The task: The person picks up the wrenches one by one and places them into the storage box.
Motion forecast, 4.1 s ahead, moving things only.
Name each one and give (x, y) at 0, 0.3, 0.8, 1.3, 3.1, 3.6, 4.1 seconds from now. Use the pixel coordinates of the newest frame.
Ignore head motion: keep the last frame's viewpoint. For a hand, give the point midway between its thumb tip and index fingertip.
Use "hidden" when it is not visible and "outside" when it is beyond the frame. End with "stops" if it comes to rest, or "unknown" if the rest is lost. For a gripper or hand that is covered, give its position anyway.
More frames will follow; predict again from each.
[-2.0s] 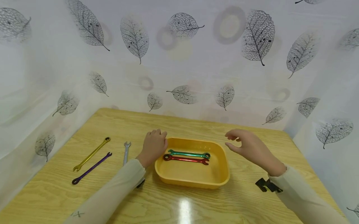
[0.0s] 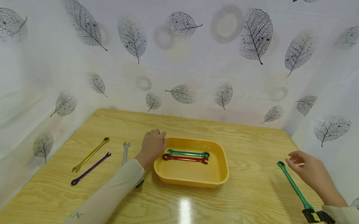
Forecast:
right hand: (287, 158) (292, 163) (294, 170) (295, 179) (292, 191) unknown

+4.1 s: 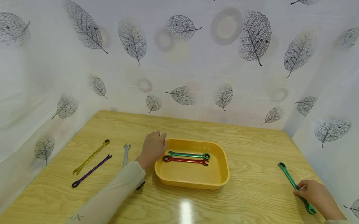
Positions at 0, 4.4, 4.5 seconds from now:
long green wrench: (296, 187) (295, 179) (295, 178)
right hand: (295, 195) (298, 185) (298, 183)

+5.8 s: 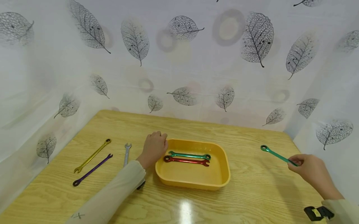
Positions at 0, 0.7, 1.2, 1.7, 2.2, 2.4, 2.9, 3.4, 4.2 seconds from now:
long green wrench: (287, 161) (267, 146) (248, 141) (232, 141) (217, 143) (214, 144) (207, 148) (199, 151) (189, 158)
right hand: (289, 164) (270, 151) (252, 145) (235, 145) (222, 147) (219, 148) (212, 151) (204, 154) (193, 160)

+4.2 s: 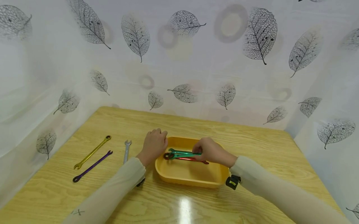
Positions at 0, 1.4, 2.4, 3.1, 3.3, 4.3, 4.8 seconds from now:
long green wrench: (189, 156) (186, 157) (188, 160) (188, 163) stops
right hand: (193, 158) (186, 160) (191, 162) (193, 160) (193, 160) (192, 163) (192, 163)

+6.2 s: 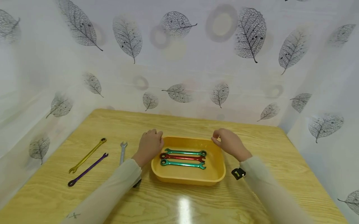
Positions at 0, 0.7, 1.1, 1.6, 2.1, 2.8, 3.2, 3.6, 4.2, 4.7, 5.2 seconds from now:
left hand: (161, 140) (161, 139) (161, 139) (161, 139) (160, 140) (164, 136) (162, 140) (151, 144) (134, 144) (126, 145) (124, 148)

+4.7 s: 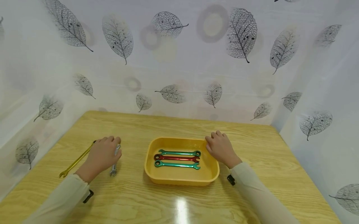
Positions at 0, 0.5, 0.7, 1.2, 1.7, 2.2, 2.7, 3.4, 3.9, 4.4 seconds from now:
left hand: (119, 148) (117, 150) (116, 153) (114, 158) (116, 155) (121, 151) (126, 153) (124, 157) stops

